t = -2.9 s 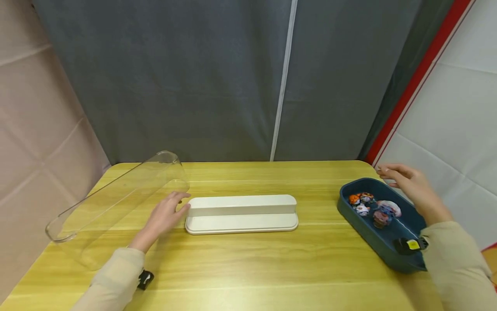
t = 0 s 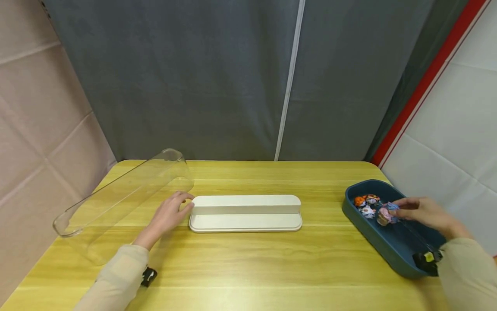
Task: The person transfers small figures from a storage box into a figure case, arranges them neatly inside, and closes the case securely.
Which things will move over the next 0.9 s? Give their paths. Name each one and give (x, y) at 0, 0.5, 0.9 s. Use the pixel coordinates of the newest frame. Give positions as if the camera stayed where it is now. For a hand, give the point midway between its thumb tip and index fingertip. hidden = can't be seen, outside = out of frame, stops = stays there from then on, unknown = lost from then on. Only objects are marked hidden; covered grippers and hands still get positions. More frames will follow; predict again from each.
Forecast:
blue and pink figure: (388, 214) (383, 192) (362, 189)
right hand: (396, 210) (398, 190) (375, 185)

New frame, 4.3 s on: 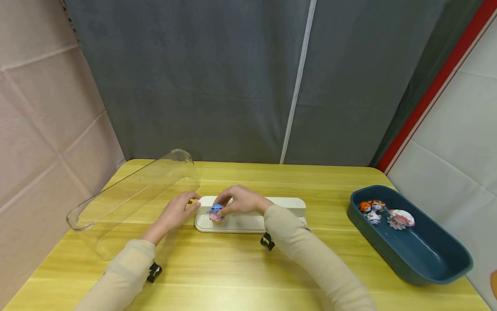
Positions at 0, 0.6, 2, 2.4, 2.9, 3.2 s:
right hand: (214, 214) (212, 213) (208, 212) (214, 208) (233, 202) unknown

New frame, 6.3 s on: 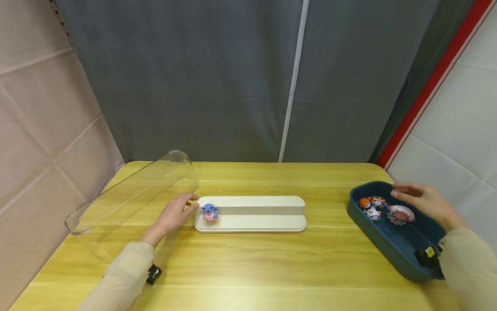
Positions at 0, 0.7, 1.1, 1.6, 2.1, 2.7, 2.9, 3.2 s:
pink figure with wide white hat: (401, 215) (401, 215) (400, 215) (400, 215) (402, 213) (407, 200) (402, 194) hidden
right hand: (397, 191) (402, 205) (402, 210) (402, 212) (404, 210) (409, 195) (405, 189) unknown

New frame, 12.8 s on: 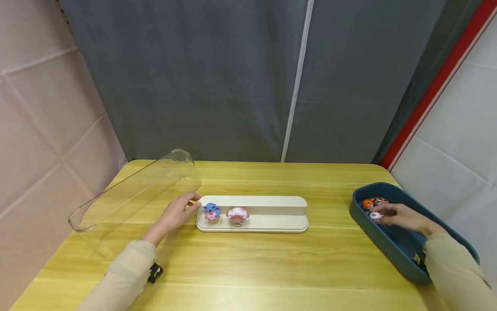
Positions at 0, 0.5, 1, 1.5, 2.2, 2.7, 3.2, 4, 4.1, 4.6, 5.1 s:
small white and navy figure: (376, 216) (376, 215) (379, 208) (376, 199) (348, 195) (326, 200) (309, 207) (281, 215) (277, 216) (267, 217) (263, 218)
right hand: (377, 216) (377, 216) (381, 206) (377, 197) (349, 194) (325, 200) (307, 209) (279, 218) (274, 219) (265, 220) (259, 220)

